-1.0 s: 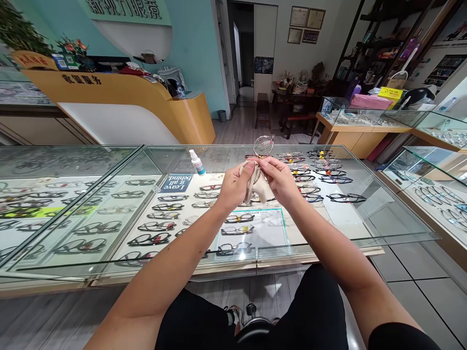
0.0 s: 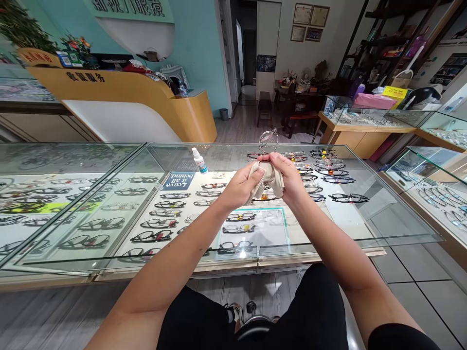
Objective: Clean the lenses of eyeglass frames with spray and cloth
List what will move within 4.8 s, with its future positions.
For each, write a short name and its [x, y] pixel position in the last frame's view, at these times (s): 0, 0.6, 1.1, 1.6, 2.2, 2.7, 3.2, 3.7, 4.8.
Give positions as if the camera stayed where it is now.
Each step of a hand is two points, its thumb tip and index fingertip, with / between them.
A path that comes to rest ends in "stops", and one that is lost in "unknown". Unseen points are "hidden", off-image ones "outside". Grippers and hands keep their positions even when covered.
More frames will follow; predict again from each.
clear pinkish round eyeglasses: [267, 153] [263, 156] [263, 155] [268, 154] [269, 153] [273, 151] [269, 153] [255, 168] [248, 173]
beige cleaning cloth: [267, 177] [263, 180] [261, 178] [266, 178] [265, 180] [254, 170] [255, 170] [252, 167] [248, 168]
left hand: [269, 169]/[271, 172] [264, 163]/[266, 166] [272, 169]/[264, 163] [274, 172]/[269, 167] [262, 162]/[265, 172] [245, 147]/[256, 156] [250, 153]/[261, 164] [246, 152]/[253, 165] [245, 151]/[247, 163]
right hand: [269, 152]/[264, 159] [265, 157]/[261, 164] [265, 157]/[259, 162] [268, 151]/[265, 158] [272, 153]/[267, 159] [277, 151]/[273, 158] [271, 155]/[266, 162] [256, 167]/[255, 174] [248, 176]/[245, 181]

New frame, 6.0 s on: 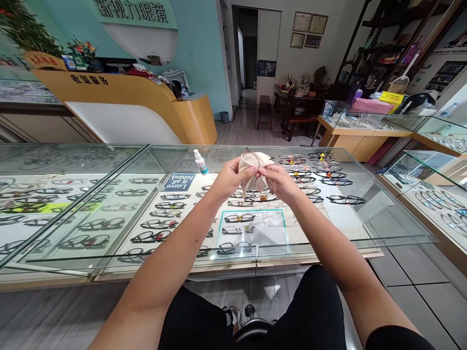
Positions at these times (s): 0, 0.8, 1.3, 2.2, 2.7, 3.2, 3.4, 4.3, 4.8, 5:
clear pinkish round eyeglasses: [255, 172] [252, 172] [253, 175] [252, 176] [252, 174] [253, 168] [253, 169] [252, 171] [255, 160] [262, 155]
beige cleaning cloth: [255, 169] [253, 172] [253, 174] [251, 174] [253, 171] [252, 171] [253, 175] [250, 171] [232, 168] [225, 166]
left hand: [260, 168]/[256, 168] [262, 170]/[251, 171] [249, 155]/[250, 171] [250, 156]/[243, 172] [258, 167]/[251, 168] [243, 151]/[246, 160] [246, 153]/[245, 163] [259, 162]/[252, 162] [224, 141]/[227, 160] [228, 150]/[228, 158]
right hand: [258, 168]/[257, 176] [257, 175]/[255, 181] [257, 175]/[256, 179] [255, 177]/[254, 183] [255, 175]/[253, 181] [260, 165]/[262, 160] [259, 163]/[259, 168] [253, 173]/[253, 179] [261, 164]/[261, 172] [268, 157]/[267, 165]

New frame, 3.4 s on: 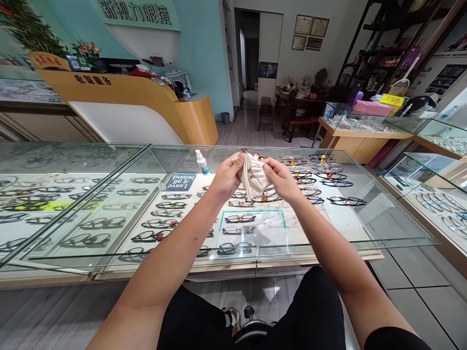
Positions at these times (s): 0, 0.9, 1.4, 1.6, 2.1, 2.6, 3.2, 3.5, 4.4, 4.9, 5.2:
clear pinkish round eyeglasses: [255, 169] [253, 172] [256, 161] [264, 155] [263, 157] [260, 167] [276, 88] [277, 75] [275, 81] stops
beige cleaning cloth: [255, 175] [251, 172] [234, 168] [226, 167] hidden hidden [219, 182] [219, 182] [219, 182] hidden hidden
left hand: [248, 153]/[246, 163] [260, 162]/[253, 163] [226, 141]/[229, 160] [229, 150]/[229, 158] [238, 162]/[232, 147] [260, 171]/[251, 150] [266, 113]/[230, 74] [273, 101]/[232, 55] [264, 103]/[243, 75] [263, 96]/[238, 70] [263, 95]/[231, 66]
right hand: [261, 164]/[260, 169] [254, 173]/[254, 180] [263, 165]/[262, 172] [269, 158]/[269, 166] [269, 160]/[269, 167] [267, 165]/[267, 175] [361, 64]/[336, 80] [286, 121]/[311, 49] [291, 111]/[302, 77] [291, 107]/[301, 83] [292, 104]/[302, 85]

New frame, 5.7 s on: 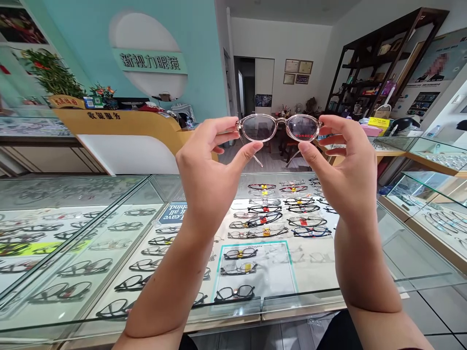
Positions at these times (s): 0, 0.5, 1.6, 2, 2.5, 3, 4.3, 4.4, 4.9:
clear pinkish round eyeglasses: [281, 125] [282, 125] [275, 125] [273, 123] [272, 120] [271, 121] [270, 120] [268, 120] [271, 124]
left hand: [266, 144]/[242, 123] [267, 145]/[243, 124] [261, 142]/[236, 121] [257, 139]/[234, 120] [258, 137]/[234, 119] [258, 138]/[231, 117] [266, 146]/[223, 108] [266, 146]/[221, 108] [267, 145]/[218, 108]
right hand: [300, 146]/[313, 120] [301, 144]/[313, 117] [296, 146]/[306, 120] [300, 143]/[306, 115] [302, 140]/[308, 111] [295, 143]/[301, 124] [290, 148]/[317, 107] [289, 148]/[315, 109] [290, 149]/[308, 115]

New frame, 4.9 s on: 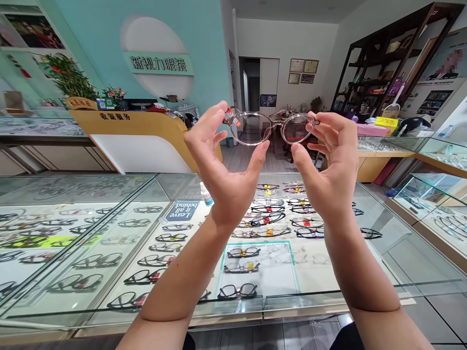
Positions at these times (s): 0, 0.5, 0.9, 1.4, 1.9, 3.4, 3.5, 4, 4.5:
left hand: [271, 147]/[225, 112] [271, 146]/[223, 107] [271, 146]/[223, 109] [270, 144]/[223, 111] [270, 145]/[222, 108] [269, 157]/[218, 113] [268, 158]/[219, 114] [274, 163]/[225, 116] [266, 163]/[221, 114]
right hand: [294, 151]/[313, 117] [294, 152]/[311, 119] [294, 152]/[312, 119] [295, 153]/[312, 117] [295, 152]/[312, 116] [306, 147]/[321, 118] [315, 143]/[323, 118] [328, 134]/[329, 125] [325, 137]/[325, 131]

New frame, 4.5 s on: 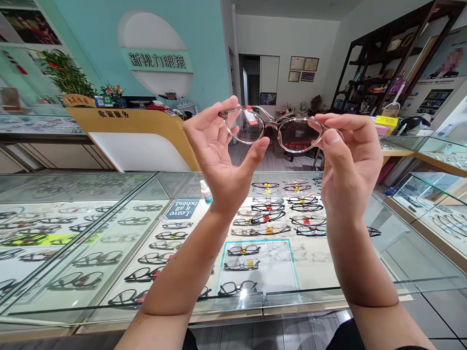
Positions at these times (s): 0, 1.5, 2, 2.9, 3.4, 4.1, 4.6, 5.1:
clear pinkish round eyeglasses: [271, 128] [274, 129] [273, 128] [275, 131] [274, 132] [278, 138] [279, 151] [272, 150]
left hand: [267, 160]/[221, 111] [270, 162]/[222, 105] [269, 164]/[225, 108] [272, 162]/[228, 111] [271, 155]/[235, 113] [278, 162]/[245, 116] [293, 174]/[272, 120] [268, 164]/[264, 138]
right hand: [326, 134]/[326, 128] [323, 137]/[321, 133] [326, 133]/[322, 132] [322, 129]/[317, 127] [317, 131]/[310, 129] [317, 133]/[308, 128] [292, 156]/[286, 164] [285, 164]/[280, 168]

